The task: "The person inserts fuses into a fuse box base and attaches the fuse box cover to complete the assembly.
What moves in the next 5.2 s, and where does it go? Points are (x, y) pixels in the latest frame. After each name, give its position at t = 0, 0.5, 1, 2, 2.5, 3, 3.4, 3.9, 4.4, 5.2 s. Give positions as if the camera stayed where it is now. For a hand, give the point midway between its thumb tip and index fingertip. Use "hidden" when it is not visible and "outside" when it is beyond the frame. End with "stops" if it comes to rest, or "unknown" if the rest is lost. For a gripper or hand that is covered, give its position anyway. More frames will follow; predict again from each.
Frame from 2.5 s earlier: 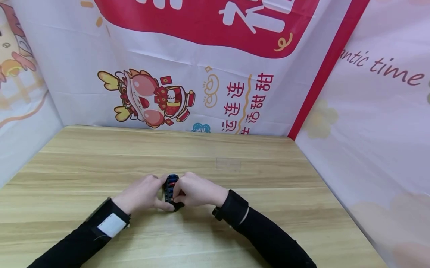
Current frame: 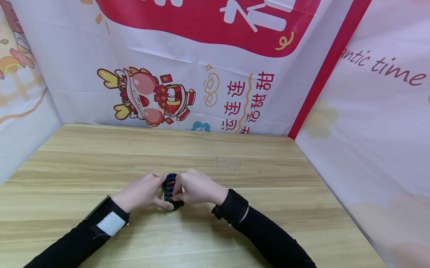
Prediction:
right hand: (171, 199) (175, 196) (177, 195) (171, 198) (173, 198) (176, 196) (175, 197) (195, 169) (220, 157) (223, 164)

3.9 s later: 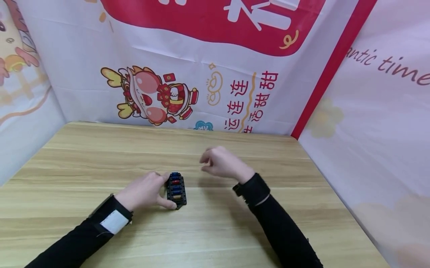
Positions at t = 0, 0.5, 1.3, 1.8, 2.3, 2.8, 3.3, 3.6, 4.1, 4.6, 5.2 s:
clear plastic fuse box cover: (231, 162) (231, 162) (226, 161) (215, 159) (193, 158) (181, 162) (177, 174) (176, 175) (178, 176) (176, 175) (174, 184)
left hand: (171, 190) (170, 190) (170, 190) (170, 189) (172, 176) (177, 170) (180, 170) (177, 169) (177, 168) (173, 170) (171, 177)
right hand: (197, 168) (223, 156) (226, 164) (219, 161) (195, 161) (183, 166) (178, 170) (177, 173) (181, 172) (178, 172) (175, 178)

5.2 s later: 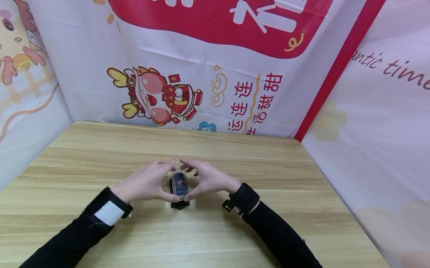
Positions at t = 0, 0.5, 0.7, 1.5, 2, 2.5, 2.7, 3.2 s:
left hand: (175, 177) (175, 183) (175, 185) stops

